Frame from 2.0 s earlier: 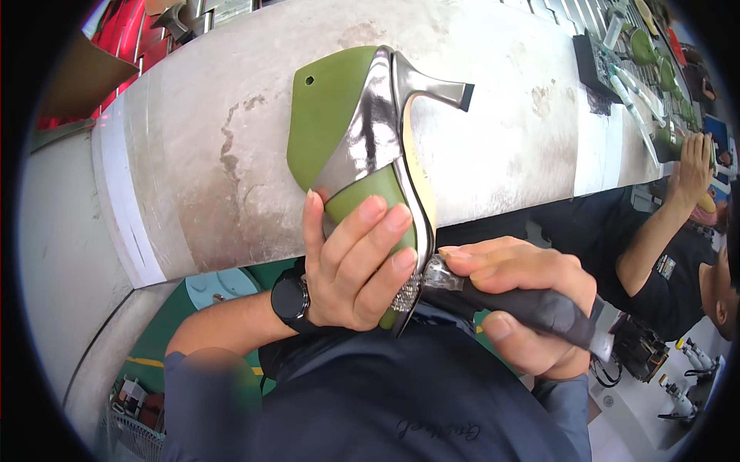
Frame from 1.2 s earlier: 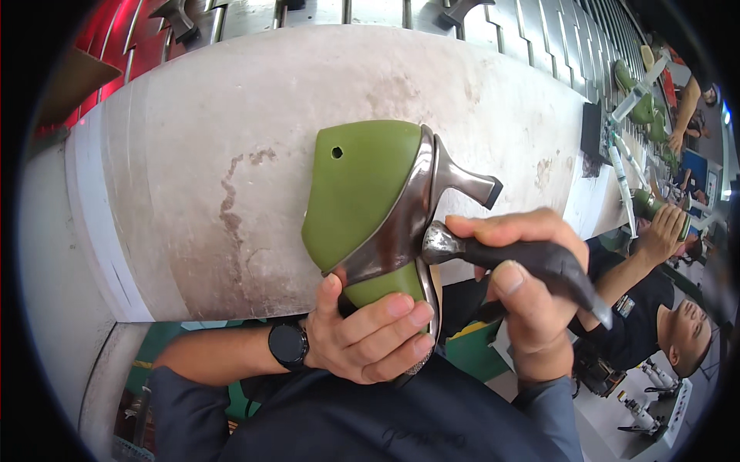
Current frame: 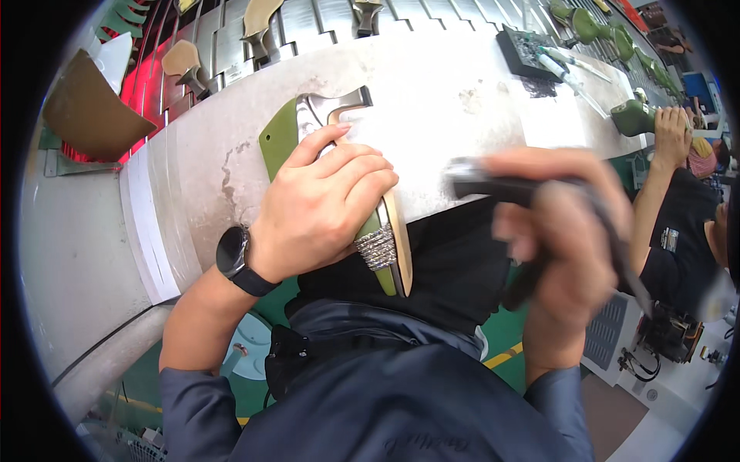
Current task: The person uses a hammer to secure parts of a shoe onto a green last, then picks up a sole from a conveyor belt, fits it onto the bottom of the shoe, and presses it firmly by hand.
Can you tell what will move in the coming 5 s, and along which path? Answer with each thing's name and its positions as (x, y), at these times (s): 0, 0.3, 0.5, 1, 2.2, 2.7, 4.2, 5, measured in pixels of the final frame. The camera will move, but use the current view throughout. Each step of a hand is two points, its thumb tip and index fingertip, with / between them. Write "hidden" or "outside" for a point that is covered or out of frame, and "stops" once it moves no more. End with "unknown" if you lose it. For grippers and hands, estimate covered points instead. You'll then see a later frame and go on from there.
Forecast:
silver heeled shoe on green last: (341, 185) (343, 178) (347, 173) (384, 115) outside stops
dark cobbler's hammer: (543, 208) (492, 217) (474, 129) (495, 90) stops
tan sole with silver heel: (367, 12) (367, 12) (367, 12) (367, 12) (367, 12) (367, 12) (367, 12) outside
left hand: (366, 202)/(386, 172) (367, 196)/(391, 166) (371, 195)/(398, 161) (309, 39)/(405, 63) (408, 174)/(407, 147) (402, 292)/(410, 261) (324, 224)/(310, 195) outside
right hand: (566, 191)/(521, 168) (456, 197)/(441, 178) (477, 138)/(475, 94) (383, 224)/(477, 138) outside (262, 310)/(235, 274) (460, 66)/(453, 36) (418, 51)/(423, 32)

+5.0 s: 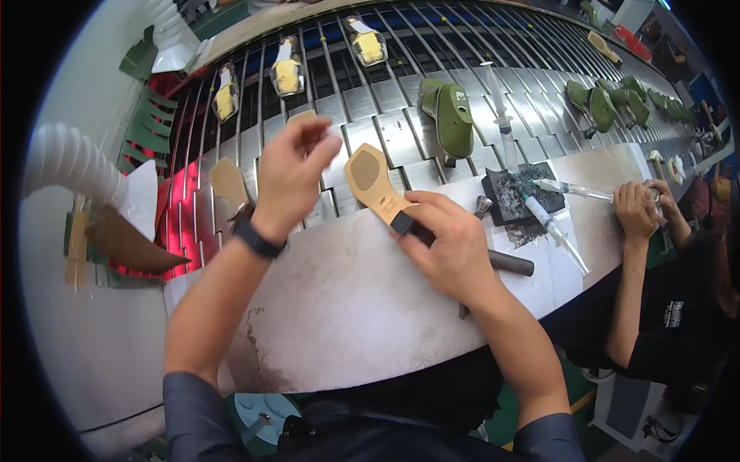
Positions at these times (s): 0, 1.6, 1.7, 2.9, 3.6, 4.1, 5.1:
tan sole with silver heel: (382, 193) (380, 251) (383, 251) (415, 401) (309, 410) (311, 414) (347, 359)
silver shoe upper on green last: (367, 43) (240, 366) (238, 368) (259, 410) (236, 435) (240, 428) (265, 403)
left hand: (337, 140)/(326, 124) (232, 368)/(205, 341) (226, 361)/(197, 333) (251, 373)/(249, 291) outside/(287, 363) (247, 455)/(287, 346) (219, 362)/(279, 267)
right hand: (404, 228)/(408, 206) (373, 263)/(396, 303) (373, 263)/(397, 303) (400, 421)/(378, 401) (311, 429)/(309, 414) (306, 434)/(307, 414) (325, 375)/(308, 366)

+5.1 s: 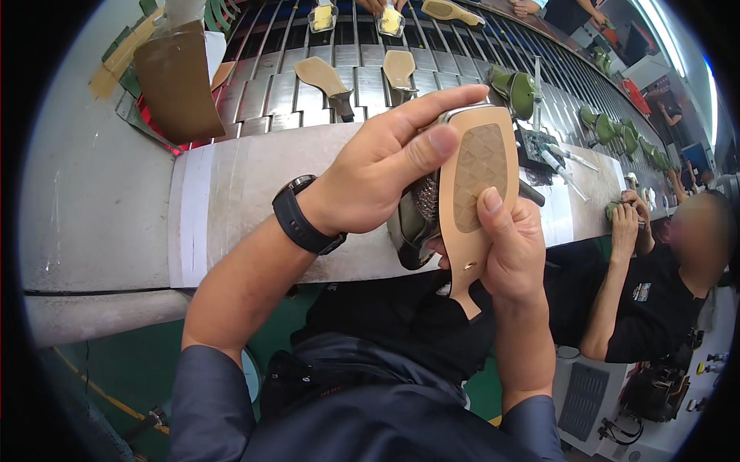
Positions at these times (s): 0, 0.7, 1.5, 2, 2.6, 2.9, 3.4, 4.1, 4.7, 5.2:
tan sole with silver heel: (476, 196) (381, 284) (334, 241) (364, 235) (368, 242) (395, 241) (368, 257) (359, 260) (384, 259) (391, 250)
silver shoe upper on green last: (425, 208) (374, 244) (366, 200) (392, 191) (392, 190) (369, 221) (350, 226) (343, 231) (357, 235) (360, 230)
left hand: (448, 117)/(477, 93) (362, 240)/(377, 215) (308, 216)/(302, 187) (345, 233)/(348, 203) (425, 173)/(418, 142) (416, 173)/(422, 149) (356, 137)/(396, 176) (364, 153)/(390, 177) (385, 131)/(398, 156) (403, 121)/(406, 152)
right hand: (489, 183)/(444, 196) (383, 303)/(383, 312) (362, 243)/(389, 248) (395, 239)/(401, 233) (459, 227)/(455, 211) (443, 236)/(483, 161) (391, 231)/(386, 200) (384, 223)/(379, 193) (378, 179)/(401, 182) (391, 167)/(421, 181)

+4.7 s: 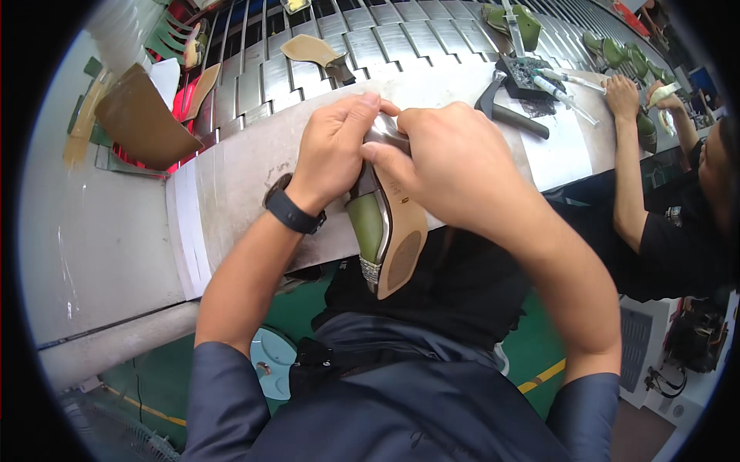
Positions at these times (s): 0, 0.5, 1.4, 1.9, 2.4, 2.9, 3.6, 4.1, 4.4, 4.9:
tan sole with silver heel: (401, 219) (407, 208) (405, 206) (406, 208) (401, 211) (418, 170) (463, 197) (461, 199) (462, 198) (466, 193)
silver shoe upper on green last: (370, 202) (372, 195) (370, 195) (371, 197) (367, 198) (403, 157) (441, 172) (444, 178) (444, 177) (452, 172)
left hand: (372, 92)/(394, 112) (388, 77)/(401, 106) (389, 82)/(400, 105) (390, 86)/(400, 105) (387, 104)/(383, 107) (404, 199)/(382, 147) (459, 251)/(440, 178) (432, 207)/(429, 186) (439, 208)/(432, 190) (444, 198)/(434, 188)
right hand: (377, 144)/(402, 138) (388, 126)/(423, 133) (388, 171)/(393, 156) (386, 189)/(390, 162) (370, 157)/(376, 142) (435, 178)/(433, 121) (464, 197)/(450, 153) (461, 201)/(450, 159) (461, 196)/(450, 162) (481, 183)/(469, 141)

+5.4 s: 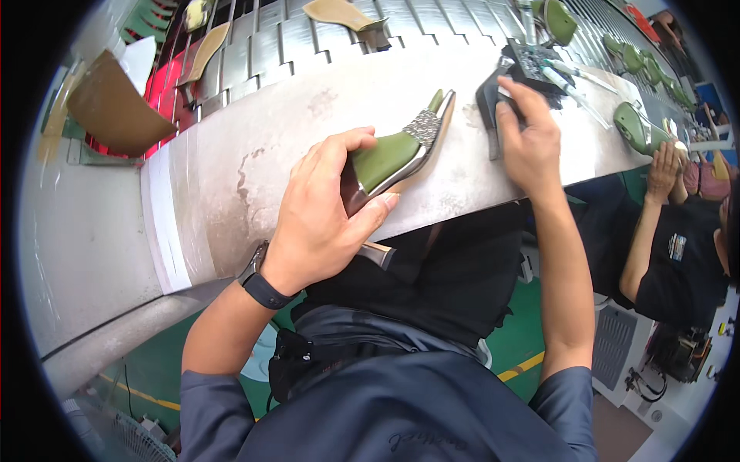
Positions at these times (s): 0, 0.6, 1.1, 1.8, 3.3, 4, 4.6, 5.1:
dark cobbler's hammer: (491, 106) (513, 192) (482, 199) (509, 141) (439, 251) (478, 213) (502, 108) (583, 313)
tan sole with silver heel: (407, 182) (418, 162) (419, 165) (426, 160) (399, 189) (420, 165) (400, 118) (436, 148)
silver shoe upper on green last: (376, 167) (387, 167) (388, 166) (393, 162) (382, 168) (383, 161) (369, 122) (380, 148)
left hand: (380, 192)/(365, 143) (405, 192)/(422, 108) (393, 199)/(427, 115) (394, 211)/(412, 103) (378, 171)/(383, 128) (402, 175)/(388, 110) (408, 147)/(374, 62) (443, 164)/(457, 48)
right hand: (498, 101)/(496, 75) (488, 176)/(481, 150) (464, 195)/(457, 165) (471, 155)/(463, 121) (408, 235)/(414, 197) (438, 218)/(439, 167) (475, 87)/(469, 83) (568, 335)/(576, 229)

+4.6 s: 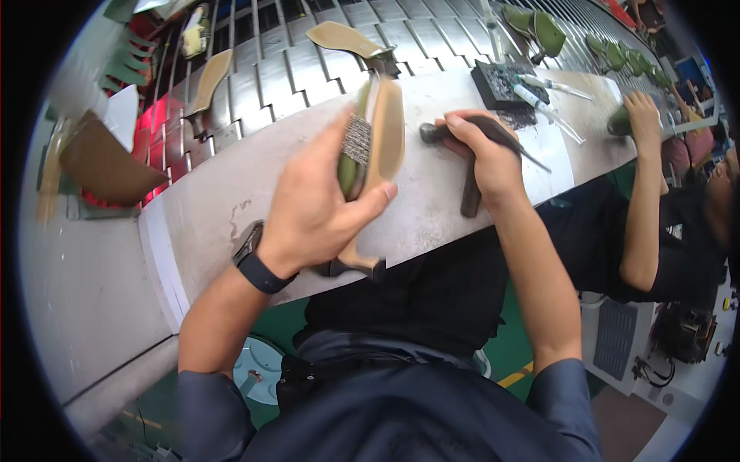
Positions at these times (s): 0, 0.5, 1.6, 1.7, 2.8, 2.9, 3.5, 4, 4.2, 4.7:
dark cobbler's hammer: (480, 139) (521, 357) (448, 325) (443, 307) (414, 336) (416, 342) (422, 361) (422, 229) (417, 212) (390, 181)
tan sole with silver heel: (379, 167) (404, 215) (354, 256) (351, 252) (352, 250) (352, 248) (357, 249) (367, 237) (370, 234) (384, 246)
silver shoe upper on green last: (350, 173) (355, 218) (315, 253) (313, 248) (311, 245) (311, 243) (318, 238) (330, 236) (332, 236) (342, 244)
left hand: (388, 195)/(351, 113) (414, 224)/(416, 123) (387, 311)/(314, 295) (381, 300)/(312, 272) (344, 284)/(337, 265) (345, 286)/(338, 266) (348, 282)/(338, 261) (363, 297)/(355, 279) (367, 298)/(359, 281) (375, 315)/(372, 299)
right hand: (453, 120)/(447, 115) (509, 379)/(519, 294) (410, 333)/(404, 298) (410, 311)/(407, 280) (384, 334)/(367, 308) (382, 338)/(367, 314) (398, 370)/(393, 337) (398, 251)/(391, 236) (391, 232)/(387, 221) (364, 198)/(370, 187)

